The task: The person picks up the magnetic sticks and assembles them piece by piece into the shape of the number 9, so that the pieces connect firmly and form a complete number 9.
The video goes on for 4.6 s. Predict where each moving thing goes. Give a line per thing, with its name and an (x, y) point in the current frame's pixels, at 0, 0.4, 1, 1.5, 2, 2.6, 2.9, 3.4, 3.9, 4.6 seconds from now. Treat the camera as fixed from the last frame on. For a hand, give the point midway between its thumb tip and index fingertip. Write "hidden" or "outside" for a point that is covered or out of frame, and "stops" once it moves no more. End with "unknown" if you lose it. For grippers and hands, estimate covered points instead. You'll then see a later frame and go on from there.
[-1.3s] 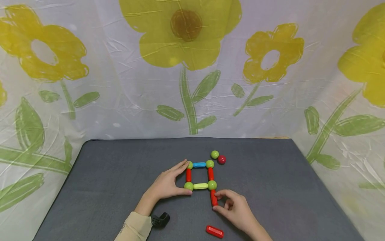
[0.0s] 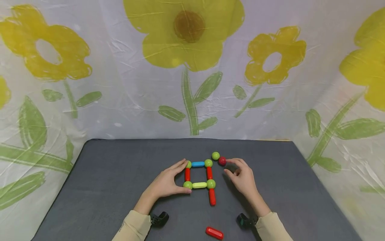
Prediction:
red magnetic ball: (222, 161) (222, 162) (222, 175) (217, 201) (214, 210) (213, 210) (213, 210) (212, 209) stops
right hand: (220, 166) (215, 162) (216, 174) (211, 200) (208, 209) stops

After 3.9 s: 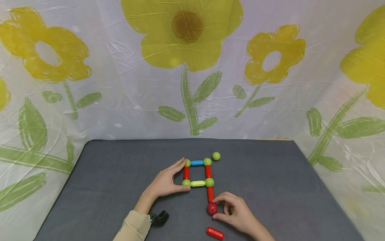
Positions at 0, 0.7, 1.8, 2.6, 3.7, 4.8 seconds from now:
red magnetic stick: (215, 234) (215, 234) (215, 233) (209, 225) (208, 231) (208, 231)
right hand: (207, 206) (208, 206) (211, 230) (203, 224) (203, 229) (204, 179)

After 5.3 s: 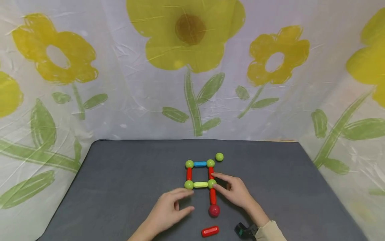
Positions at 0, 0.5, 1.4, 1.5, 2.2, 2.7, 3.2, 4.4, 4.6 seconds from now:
red magnetic stick: (210, 232) (210, 231) (196, 211) (197, 210) (200, 212) stops
left hand: (191, 199) (205, 232) (192, 210) (193, 209) (195, 210) (196, 211) (196, 209) (188, 180) (187, 174)

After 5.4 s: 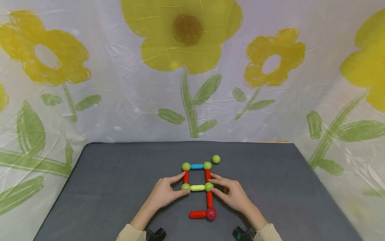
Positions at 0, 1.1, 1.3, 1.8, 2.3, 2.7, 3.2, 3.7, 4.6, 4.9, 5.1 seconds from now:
green magnetic ball: (216, 159) (216, 159) (216, 159) (216, 159) (212, 157) (193, 174) (185, 208) (183, 213) stops
left hand: (184, 180) (207, 153) (212, 156) (213, 158) (209, 156) (190, 174) (183, 204) (182, 212) stops
right hand: (204, 184) (204, 185) (205, 185) (204, 185) (204, 185) (204, 185) (204, 185) (204, 185) (195, 205) (194, 214) (194, 214)

